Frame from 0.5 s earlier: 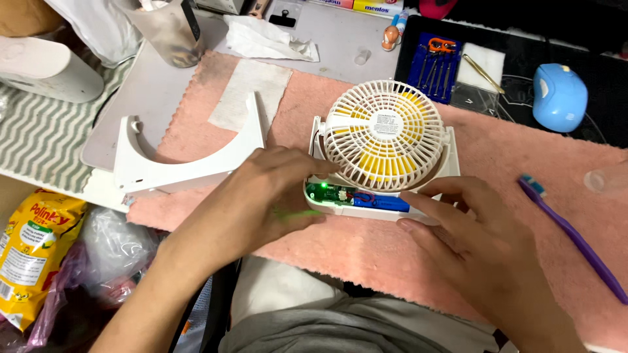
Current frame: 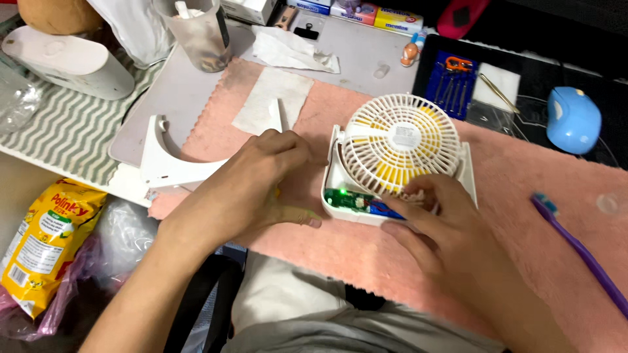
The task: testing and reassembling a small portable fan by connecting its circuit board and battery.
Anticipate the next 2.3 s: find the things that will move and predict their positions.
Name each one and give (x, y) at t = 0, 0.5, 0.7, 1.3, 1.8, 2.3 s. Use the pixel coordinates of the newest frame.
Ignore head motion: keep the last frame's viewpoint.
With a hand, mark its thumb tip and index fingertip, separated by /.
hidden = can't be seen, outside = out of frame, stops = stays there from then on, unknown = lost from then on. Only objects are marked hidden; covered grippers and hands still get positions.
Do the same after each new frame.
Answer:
small white portable fan with yellow blades: (398, 160) (391, 136) (395, 144) (396, 148) (395, 137) (397, 138)
left hand: (323, 228)/(318, 170) (329, 161)/(334, 161) (327, 168)/(324, 169) (316, 167)/(334, 161) (348, 152)/(349, 154) (346, 188)/(351, 179)
right hand: (391, 228)/(384, 198) (418, 199)/(406, 177) (413, 208)/(402, 182) (404, 206)/(394, 181) (357, 183)/(354, 173) (362, 182)/(368, 184)

